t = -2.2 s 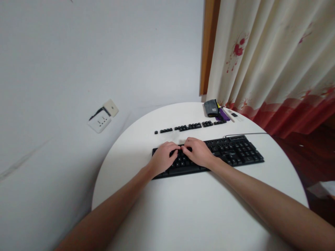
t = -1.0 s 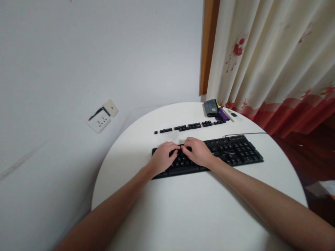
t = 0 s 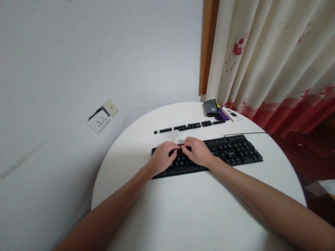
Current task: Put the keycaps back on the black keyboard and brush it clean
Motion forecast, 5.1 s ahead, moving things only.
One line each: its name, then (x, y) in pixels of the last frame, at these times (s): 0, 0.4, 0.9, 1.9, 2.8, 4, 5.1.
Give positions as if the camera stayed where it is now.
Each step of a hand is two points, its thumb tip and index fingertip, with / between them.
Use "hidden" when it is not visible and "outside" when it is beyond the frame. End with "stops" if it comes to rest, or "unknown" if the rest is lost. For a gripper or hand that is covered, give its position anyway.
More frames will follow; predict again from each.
small black keycap: hidden hidden hidden (181, 129) (183, 130) (191, 144) (194, 142)
left hand: (177, 150)/(182, 150) (177, 150)/(182, 150) (172, 151)/(181, 152) (181, 130)/(183, 127) (181, 131)/(183, 129) (190, 146)/(192, 143) (189, 149)/(190, 148)
right hand: (182, 147)/(185, 152) (182, 147)/(185, 153) (190, 146)/(185, 146) (194, 142)/(194, 146) (195, 141)/(195, 146) (194, 146)/(192, 145) (195, 143)/(192, 141)

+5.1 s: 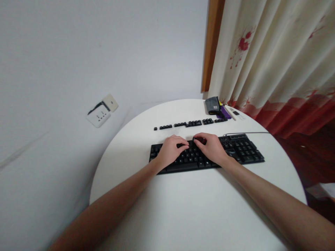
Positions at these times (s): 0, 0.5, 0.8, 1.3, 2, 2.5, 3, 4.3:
small black keycap: (194, 139) (193, 140) (193, 140) (191, 143) (190, 144) (189, 146) (189, 146) hidden
right hand: (195, 140)/(192, 139) (195, 141)/(192, 140) (194, 141)/(192, 140) (193, 144)/(192, 143) (193, 147)/(189, 147) (191, 147)/(190, 149) (191, 147)/(192, 150) (192, 145)/(191, 147)

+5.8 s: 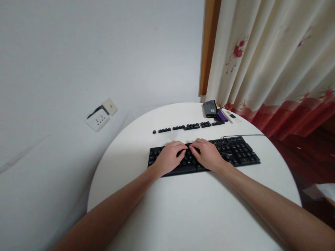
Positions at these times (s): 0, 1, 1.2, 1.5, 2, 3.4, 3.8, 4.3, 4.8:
small black keycap: hidden hidden hidden hidden (187, 127) (189, 133) (196, 140) (199, 136) (199, 138)
left hand: (186, 150)/(190, 150) (183, 150)/(190, 149) (182, 146)/(187, 144) (183, 134)/(186, 130) (187, 129)/(190, 128) (189, 135)/(191, 133) (196, 143)/(198, 140) (197, 149)/(198, 147) (195, 147)/(197, 147)
right hand: (191, 147)/(190, 150) (197, 146)/(193, 147) (197, 147)/(193, 149) (198, 147)/(194, 149) (198, 147)/(193, 149) (200, 142)/(195, 141) (198, 141)/(198, 140) (202, 137)/(199, 136) (201, 138)/(199, 137)

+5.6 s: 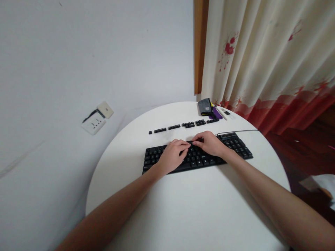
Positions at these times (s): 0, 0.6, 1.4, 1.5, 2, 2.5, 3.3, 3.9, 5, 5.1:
left hand: (188, 149)/(193, 147) (188, 149)/(194, 148) (188, 149)/(193, 148) (188, 149)/(193, 148) (188, 149)/(193, 150) (189, 150)/(193, 152) (190, 152)/(195, 144) (190, 152)/(194, 148) (190, 128)/(193, 126) (190, 128)/(193, 126)
right hand: (193, 143)/(192, 144) (193, 145)/(191, 145) (192, 145)/(194, 147) (192, 145)/(193, 147) (192, 145)/(193, 147) (193, 145)/(193, 147) (205, 130)/(203, 133) (206, 129)/(205, 133) (199, 134)/(196, 135) (199, 134)/(196, 135)

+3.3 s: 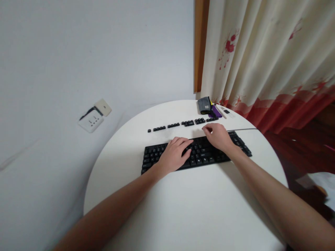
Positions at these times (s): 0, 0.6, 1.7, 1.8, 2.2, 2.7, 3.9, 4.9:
wide black keycap: (189, 125) (189, 125) (190, 124) (191, 123) (191, 126) (192, 131) (195, 130) (199, 134)
left hand: (190, 150)/(195, 142) (190, 150)/(194, 146) (189, 126)/(192, 124) (190, 126)/(193, 124) (189, 129)/(193, 127) (188, 131)/(191, 128) (197, 145)/(200, 145) (195, 145)/(198, 144)
right hand: (204, 129)/(202, 131) (206, 127)/(204, 131) (199, 133)/(196, 133) (199, 133)/(196, 133) (199, 133)/(196, 134) (195, 134)/(193, 131) (195, 133)/(194, 136) (200, 134)/(198, 132)

